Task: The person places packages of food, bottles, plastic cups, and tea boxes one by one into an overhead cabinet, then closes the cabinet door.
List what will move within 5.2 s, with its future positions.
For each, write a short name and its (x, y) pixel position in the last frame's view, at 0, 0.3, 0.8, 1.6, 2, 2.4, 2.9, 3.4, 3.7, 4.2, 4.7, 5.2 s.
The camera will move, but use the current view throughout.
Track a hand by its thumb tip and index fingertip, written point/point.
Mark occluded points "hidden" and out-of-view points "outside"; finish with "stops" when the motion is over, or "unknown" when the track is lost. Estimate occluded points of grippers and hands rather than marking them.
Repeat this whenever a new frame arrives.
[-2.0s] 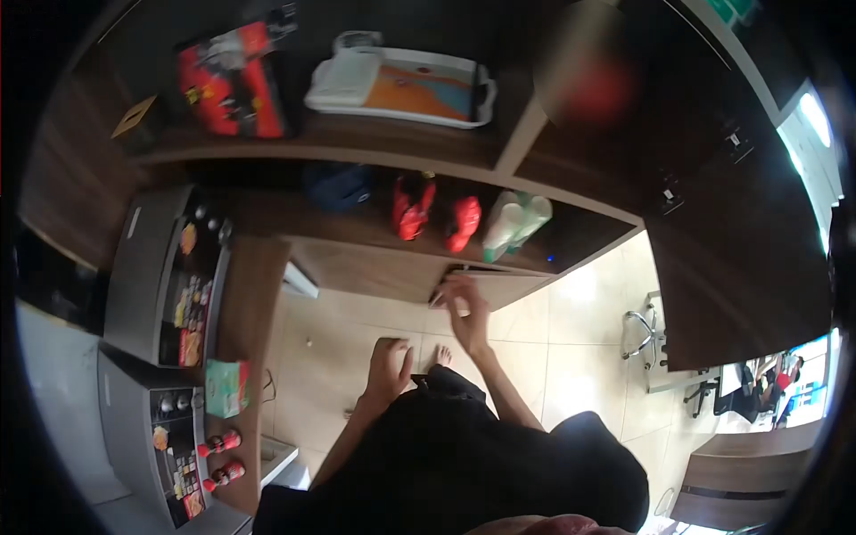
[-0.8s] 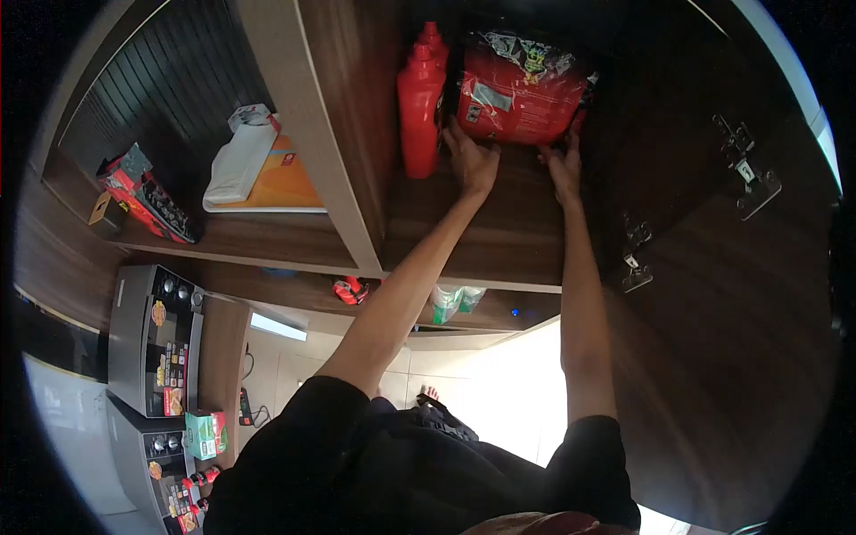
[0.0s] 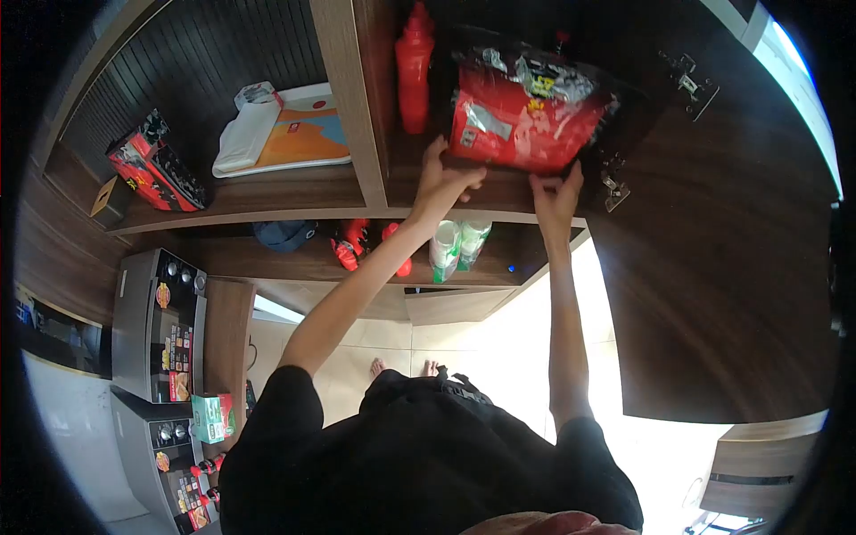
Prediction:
red and black G7 coffee bag: (528, 111) (527, 145) (476, 304) (222, 376) (204, 315) (218, 301) (225, 306) stops
small dark sauce bottle with red cap: (560, 43) (560, 43) (560, 43) (560, 43) (560, 43) (560, 43) (560, 43) (560, 43) (560, 43) (560, 43) (552, 28) (539, 39)
left hand: (486, 176)/(450, 146) (482, 202)/(430, 145) (429, 313)/(412, 284) (242, 398)/(231, 401) (216, 338)/(206, 349) (233, 331)/(216, 330) (232, 344)/(222, 350) (283, 334)/(279, 330) (442, 227)/(432, 195) (536, 78)/(524, 65) (549, 54)/(539, 36) (535, 64)/(529, 45)
right hand: (532, 175)/(574, 157) (527, 219)/(581, 182) (500, 298)/(541, 270) (277, 368)/(258, 343) (239, 304)/(229, 290) (241, 294)/(233, 286) (274, 304)/(267, 290) (342, 289)/(339, 280) (504, 133)/(526, 111) (544, 70)/(566, 59) (548, 49)/(563, 48) (525, 55)/(543, 47)

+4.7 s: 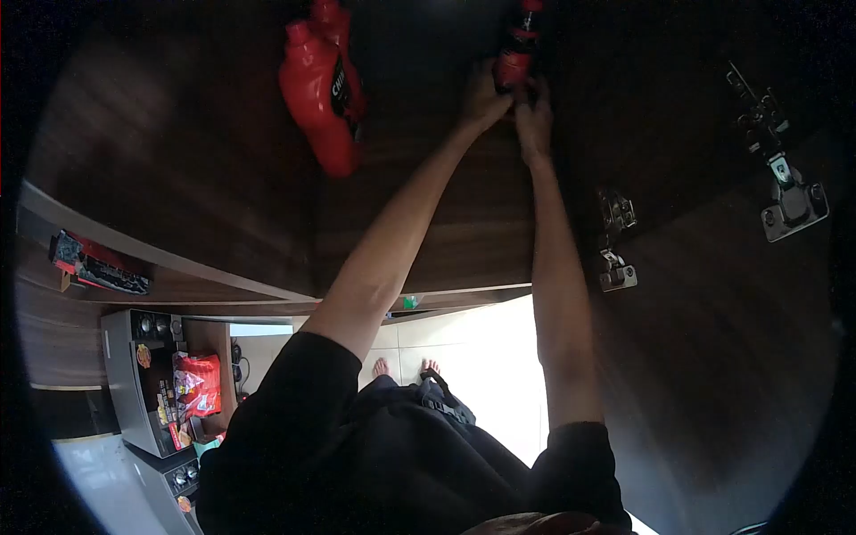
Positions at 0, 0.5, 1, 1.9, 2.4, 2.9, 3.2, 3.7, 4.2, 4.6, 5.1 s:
small dark sauce bottle with red cap: (518, 53) (500, 74) (502, 226) (254, 331) (252, 294) (243, 294) stops
large red chili sauce bottle: (318, 100) (318, 100) (318, 100) (318, 100) (318, 100) (318, 100) (318, 100) (318, 100) (321, 104) (341, 151) (406, 316)
left hand: (514, 89)/(501, 62) (495, 108)/(486, 80) (478, 284)/(461, 236) (268, 349)/(251, 339) (262, 312)/(258, 300) (248, 338)/(239, 328) (329, 400)/(317, 390) (364, 206)/(316, 180) (353, 169)/(316, 149) (364, 171)/(319, 154) (413, 315)/(376, 265)
right hand: (512, 84)/(532, 77) (480, 99)/(506, 81) (456, 271)/(501, 224) (253, 341)/(255, 327) (245, 302)/(253, 291) (264, 356)/(269, 337) (341, 414)/(325, 389) (404, 177)/(402, 152) (369, 87)/(359, 90) (369, 133)/(389, 110) (415, 301)/(429, 252)

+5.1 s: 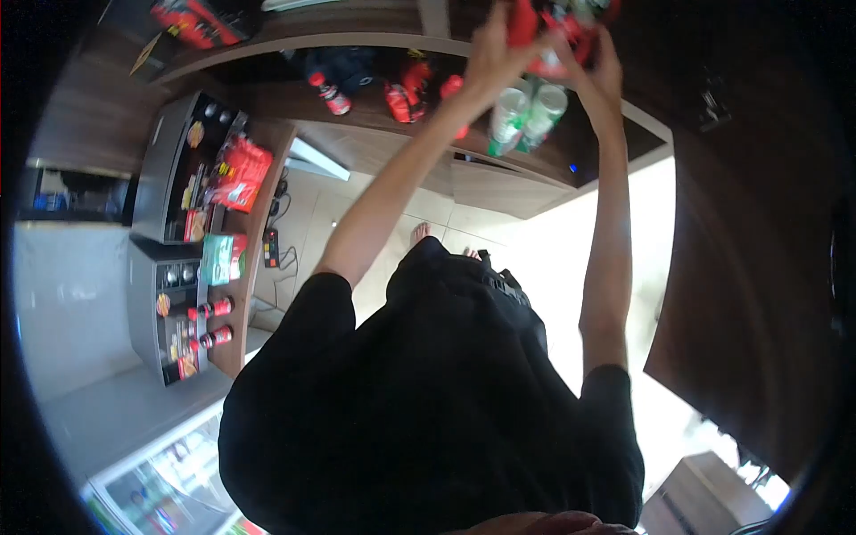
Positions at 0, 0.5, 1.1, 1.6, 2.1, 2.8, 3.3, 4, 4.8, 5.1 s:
large red chili sauce bottle: (555, 29) (432, 210) (306, 153) (259, 116) (258, 121) stops
left hand: (557, 39)/(529, 13) (437, 239)/(425, 216) (304, 175)/(291, 167) (270, 134)/(264, 132) (277, 141)/(273, 136) (436, 156)/(439, 130) outside outside outside (568, 17)/outside
right hand: (556, 42)/(573, 25) (437, 246)/(439, 209) (315, 174)/(327, 145) (268, 133)/(269, 111) (274, 138)/(271, 119) (442, 119)/(439, 112) (526, 5)/outside outside outside outside

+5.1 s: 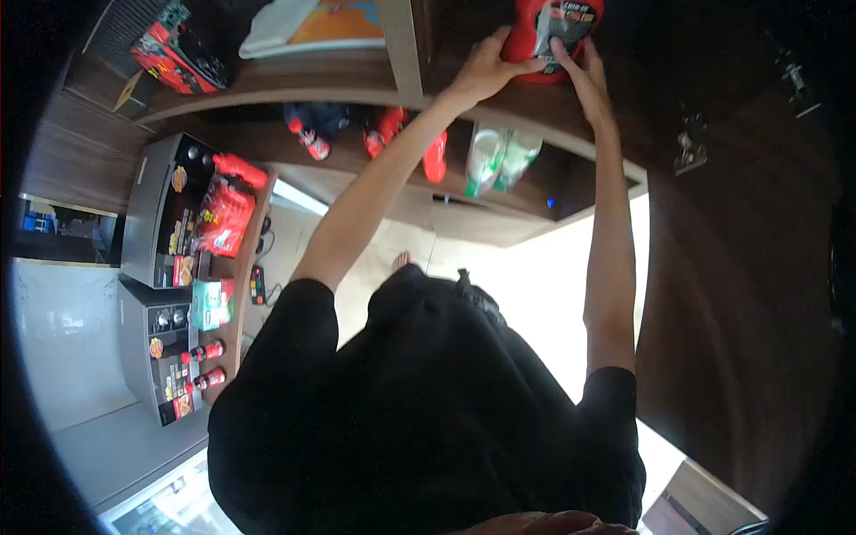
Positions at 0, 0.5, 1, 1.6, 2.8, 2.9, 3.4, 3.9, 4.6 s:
large red chili sauce bottle: (552, 33) (530, 246) (384, 231) (278, 153) (274, 138) stops
wooden cabinet door: (742, 301) (742, 301) (742, 301) (742, 301) (742, 301) (742, 301) (777, 306) (755, 282) (681, 111)
left hand: (544, 67)/(524, 37) (491, 272)/(502, 220) (386, 261)/(369, 232) (281, 174)/(282, 166) (338, 218)/(338, 217) (353, 237)/(353, 235) (391, 300)/(388, 297) (406, 312)/(402, 309) (390, 325)/(382, 329)
right hand: (557, 40)/(563, 25) (499, 271)/(538, 224) (367, 256)/(382, 221) (259, 168)/(275, 143) (385, 234)/(387, 223) (444, 255)/(451, 250) (639, 370)/(631, 369) (599, 368)/(588, 378) (451, 312)/(458, 271)

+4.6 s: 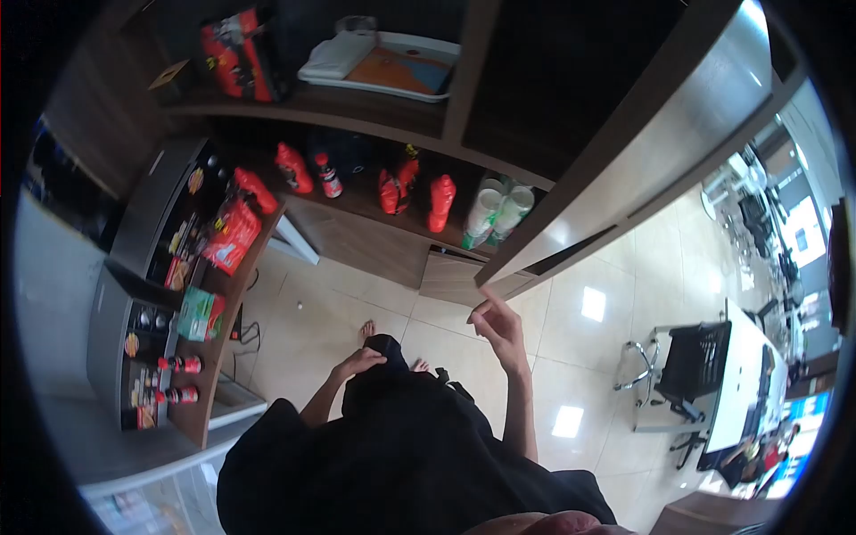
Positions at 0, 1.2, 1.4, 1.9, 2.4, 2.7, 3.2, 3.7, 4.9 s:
wooden cabinet door: (642, 154) (607, 167) (607, 167) (620, 121) (612, 109) (611, 98) (614, 89) (612, 89) (616, 74)
left hand: (385, 359)/(376, 364) (507, 353)/(499, 346) (529, 264)/(489, 239) (534, 150)/(459, 66) (517, 97)/(449, 27) (508, 76)/(438, 27) (504, 52)/(478, 29) (503, 40)/(477, 27) (502, 36)/(475, 34)
right hand: (472, 317)/(478, 284) (440, 362)/(441, 354) (442, 364)/(441, 356) (446, 354)/(447, 347) (452, 350)/(451, 344) (454, 350)/(454, 344) (458, 343)/(457, 337) stops

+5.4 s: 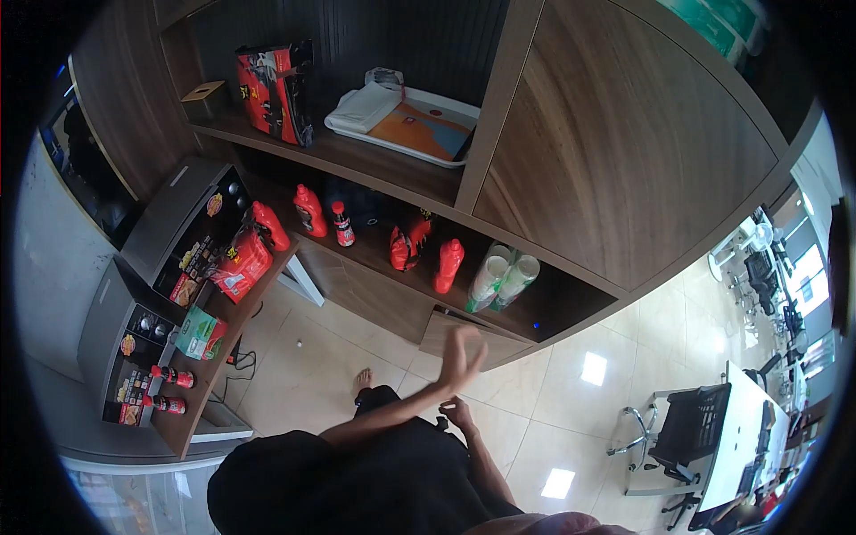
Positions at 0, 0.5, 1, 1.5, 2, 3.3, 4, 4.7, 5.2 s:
wooden cabinet door: (622, 140) (622, 140) (622, 140) (622, 140) (622, 140) (622, 140) (624, 153) (621, 179) (590, 181)
left hand: (485, 346)/(474, 333) (479, 426)/(460, 425) (481, 428)/(465, 428) (481, 429)/(465, 431) (482, 428)/(467, 429) (523, 120)/(480, 89) (526, 120)/(507, 112) (545, 171)/(512, 145) (507, 240)/(497, 211)
right hand: (439, 407)/(441, 398) (421, 405)/(422, 394) (419, 407)/(421, 396) (418, 408)/(419, 397) (420, 408)/(421, 398) (427, 404)/(425, 394) (428, 394)/(426, 390) (437, 406)/(435, 399) (447, 409)/(450, 400)

